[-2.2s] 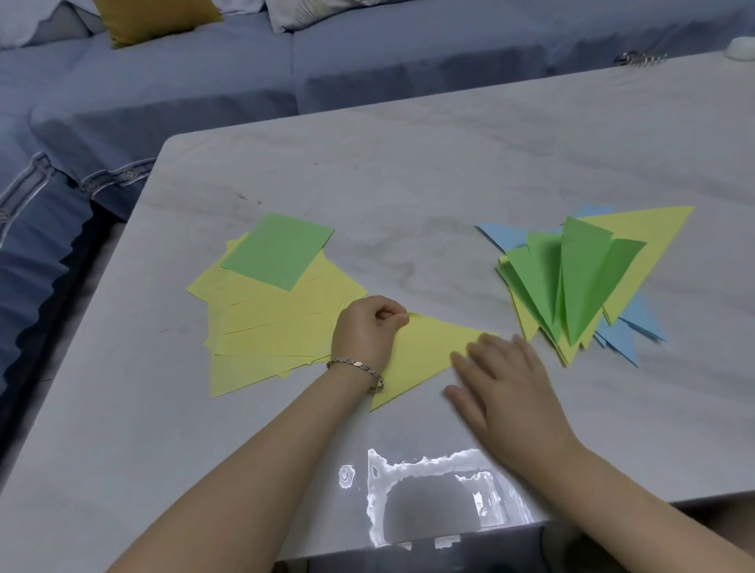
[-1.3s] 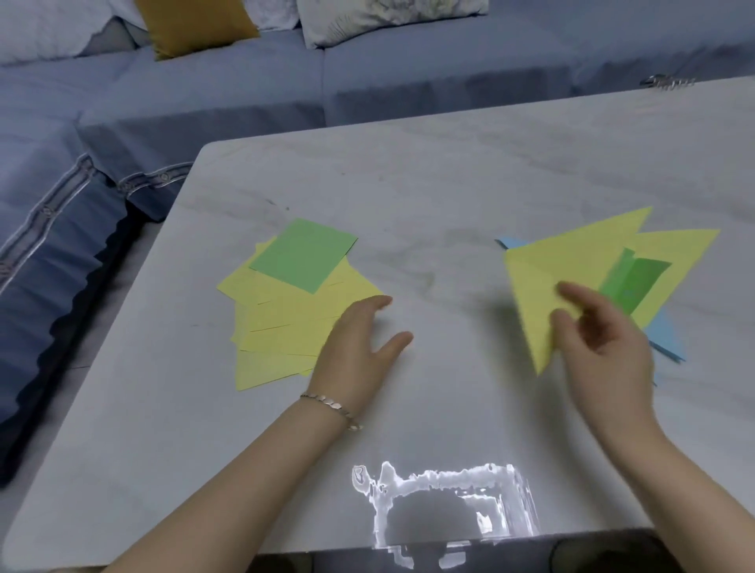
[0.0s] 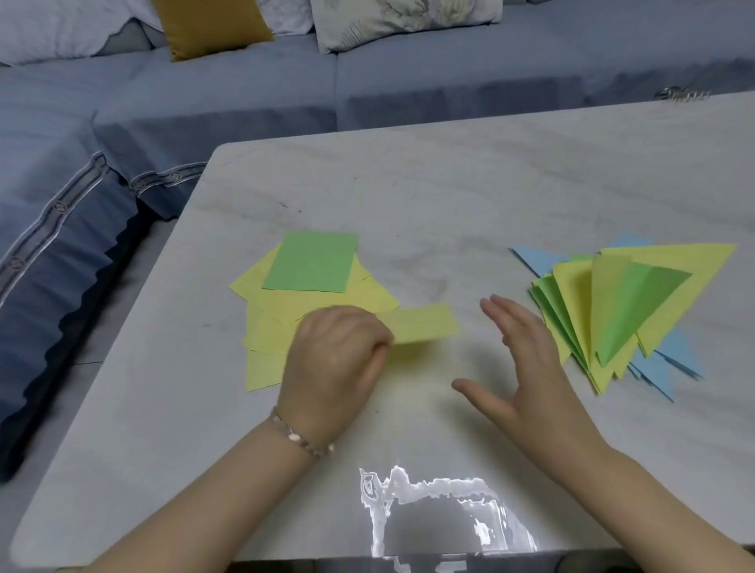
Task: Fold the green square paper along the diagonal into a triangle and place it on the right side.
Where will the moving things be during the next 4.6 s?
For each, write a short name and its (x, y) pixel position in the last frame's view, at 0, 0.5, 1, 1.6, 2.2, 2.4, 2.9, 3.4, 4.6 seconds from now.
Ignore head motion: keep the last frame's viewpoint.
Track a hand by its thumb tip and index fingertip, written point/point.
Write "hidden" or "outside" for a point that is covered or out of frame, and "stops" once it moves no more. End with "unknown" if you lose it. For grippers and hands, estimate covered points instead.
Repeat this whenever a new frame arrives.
yellow square paper: (407, 325) (446, 403) (468, 410) (472, 413) (484, 415) (483, 415) (477, 416) (446, 379) (458, 372)
left hand: (380, 336)/(388, 336) (414, 357)/(411, 364) (441, 395)/(454, 398) (466, 365)/(474, 382) (472, 384)/(482, 364) (470, 379)/(480, 353) (461, 373)/(470, 362) (451, 333)/(456, 334) (440, 333)/(443, 334)
right hand: (455, 376)/(471, 304) (482, 428)/(461, 419) (477, 385)/(479, 390) (469, 388)/(478, 391) (480, 374)/(484, 363) (480, 374)/(486, 356) (478, 371)/(478, 356) (464, 363)/(463, 368) (457, 420)/(454, 403)

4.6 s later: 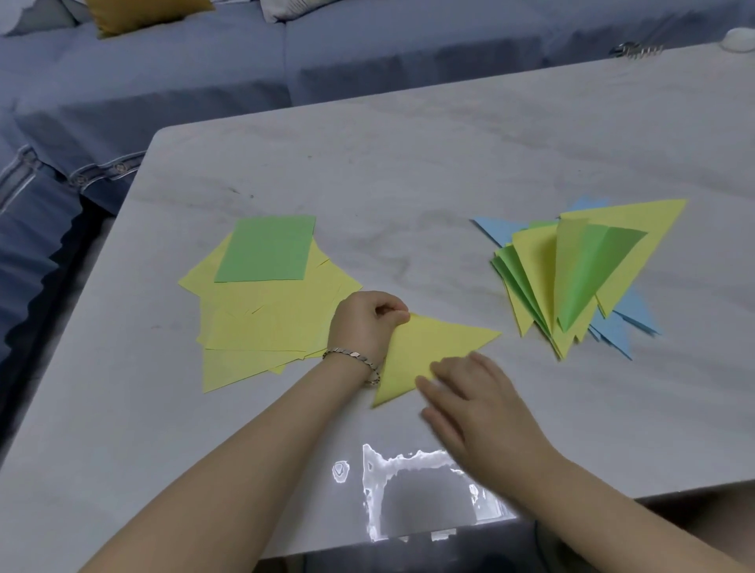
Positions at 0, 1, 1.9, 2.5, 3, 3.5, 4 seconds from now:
green square paper: (268, 248) (268, 248) (263, 240) (257, 242) (260, 242) (258, 239) (406, 329)
yellow square paper: (422, 351) (562, 257) (566, 262) stops
left hand: (404, 312)/(407, 313) (369, 308)/(379, 298) (276, 268)/(275, 269) (309, 274)/(286, 252) (310, 264)/(289, 266) (270, 261)/(275, 265) (382, 328)/(376, 314)
right hand: (423, 399)/(421, 382) (562, 281)/(570, 250) (442, 346)/(423, 342) (423, 353)/(403, 352) (427, 353)/(411, 355) (430, 354)/(414, 350) (444, 343)/(434, 340)

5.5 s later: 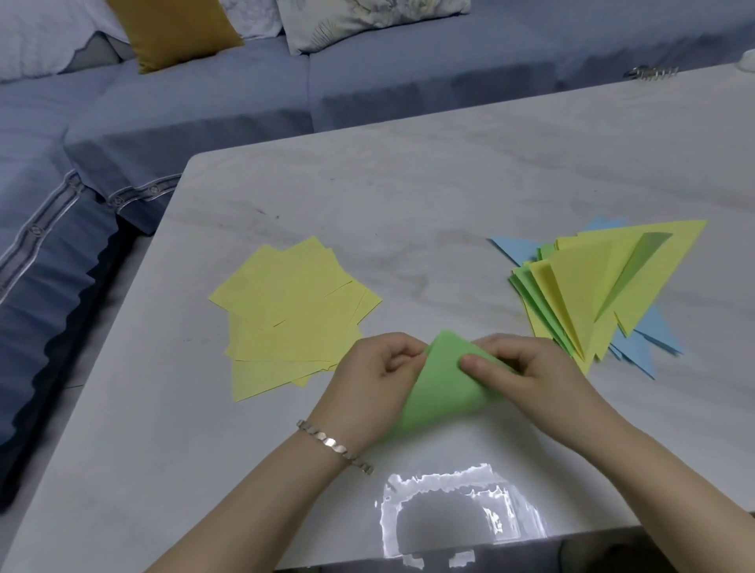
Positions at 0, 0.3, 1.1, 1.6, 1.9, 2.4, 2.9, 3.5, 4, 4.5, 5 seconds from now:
green square paper: (446, 384) (452, 386) (460, 393) (452, 393) (435, 372) (455, 356) (451, 357) (449, 356) (566, 270) (570, 288) (570, 288)
yellow square paper: hidden hidden hidden hidden hidden hidden hidden hidden (297, 292) (301, 270) (422, 357)
left hand: (431, 350)/(445, 367) (446, 362)/(453, 360) (450, 358)/(457, 341) (453, 340)/(454, 339) (435, 325)/(437, 326) (430, 322)/(434, 326) (432, 324)/(434, 325) (428, 328)/(432, 328) (353, 322)/(332, 282) (283, 298)/(290, 283) (373, 342)/(403, 333)
right hand: (452, 358)/(452, 377) (451, 369)/(459, 370) (460, 358)/(458, 327) (452, 346)/(446, 339) (452, 359)/(447, 344) (449, 401)/(437, 396) (509, 367)/(513, 357) (439, 402)/(433, 378) (583, 300)/(572, 283) (490, 365)/(479, 358) (459, 371)/(439, 360)

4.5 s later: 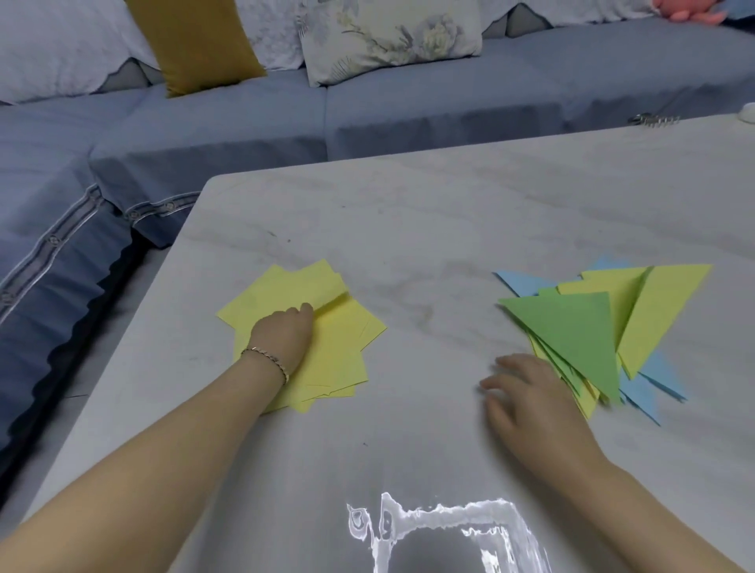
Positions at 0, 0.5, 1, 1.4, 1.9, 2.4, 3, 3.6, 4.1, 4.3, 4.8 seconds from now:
yellow square paper: (309, 295) (426, 388) (408, 408) (427, 406) (446, 422) (457, 433) (466, 449) (465, 453) (425, 395) (438, 387) (432, 389)
left hand: (291, 322)/(298, 307) (378, 373)/(408, 366) (385, 363)/(398, 344) (398, 360)/(407, 338) (457, 389)/(457, 391) (446, 396)/(458, 376) (443, 404)/(457, 383) (451, 402)/(462, 386) (431, 358)/(427, 355) (424, 360)/(420, 356) (422, 362)/(418, 359)
right hand: (493, 401)/(483, 393) (462, 407)/(443, 395) (472, 430)/(466, 430) (453, 437)/(444, 409) (451, 390)/(458, 401) (455, 397)/(460, 384) (457, 403)/(456, 389) (458, 400)/(453, 386) (443, 408)/(438, 396) (431, 439)/(429, 416) (494, 409)/(500, 394)

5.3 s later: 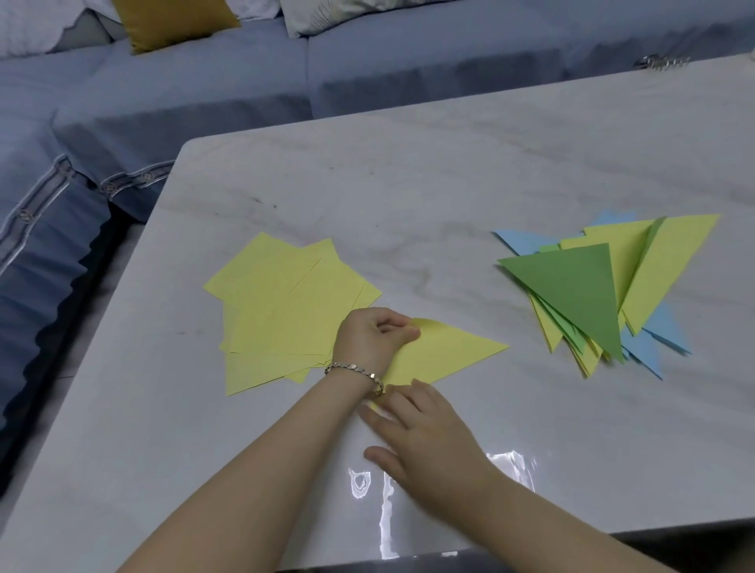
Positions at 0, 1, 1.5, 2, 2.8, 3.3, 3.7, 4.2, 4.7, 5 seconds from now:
yellow square paper: (434, 352) (583, 273) (575, 280) stops
yellow square paper: hidden (303, 309) (314, 293) (429, 349) (454, 404) (470, 423) (473, 434) (473, 435) (417, 370) (435, 354)
left hand: (421, 330)/(416, 325) (338, 335)/(310, 305) (302, 317)/(308, 313) (371, 360)/(403, 356) (446, 361)/(465, 361) (460, 384)/(461, 372) (455, 383)/(458, 379) (449, 386)/(458, 386) (425, 330)/(422, 328) (419, 331)/(417, 331)
right hand: (367, 442)/(367, 413) (568, 337)/(569, 324) (470, 363)/(453, 350) (479, 377)/(466, 374) (450, 383)/(454, 381) (454, 376)/(477, 382) (456, 381)/(467, 368) (459, 378)/(462, 370) (437, 366)/(433, 358) (418, 404)/(422, 394)

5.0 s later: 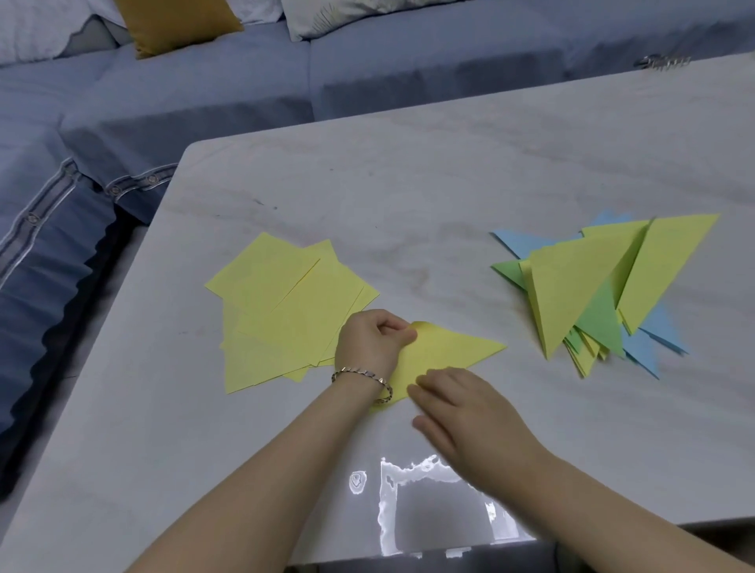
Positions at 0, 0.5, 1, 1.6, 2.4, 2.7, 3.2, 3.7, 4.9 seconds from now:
yellow square paper: (431, 353) (426, 357) (429, 352) (494, 327) (551, 300) stops
yellow square paper: hidden hidden hidden hidden (306, 295) (418, 350) (415, 385) (411, 360) (452, 395)
left hand: (417, 330)/(414, 330) (416, 333)/(411, 330) (414, 333)/(410, 328) (450, 306)/(441, 301) (283, 315)/(294, 303) (358, 348)/(386, 338) (406, 364)/(411, 349) (380, 342)/(392, 335) (442, 360)/(446, 349)
right hand: (415, 403)/(419, 393) (501, 359)/(502, 352) (370, 439)/(368, 415) (486, 327)/(486, 295) (463, 355)/(455, 327) (450, 354)/(437, 343) (445, 418)/(429, 416) (449, 396)/(443, 401) (447, 356)/(461, 358)

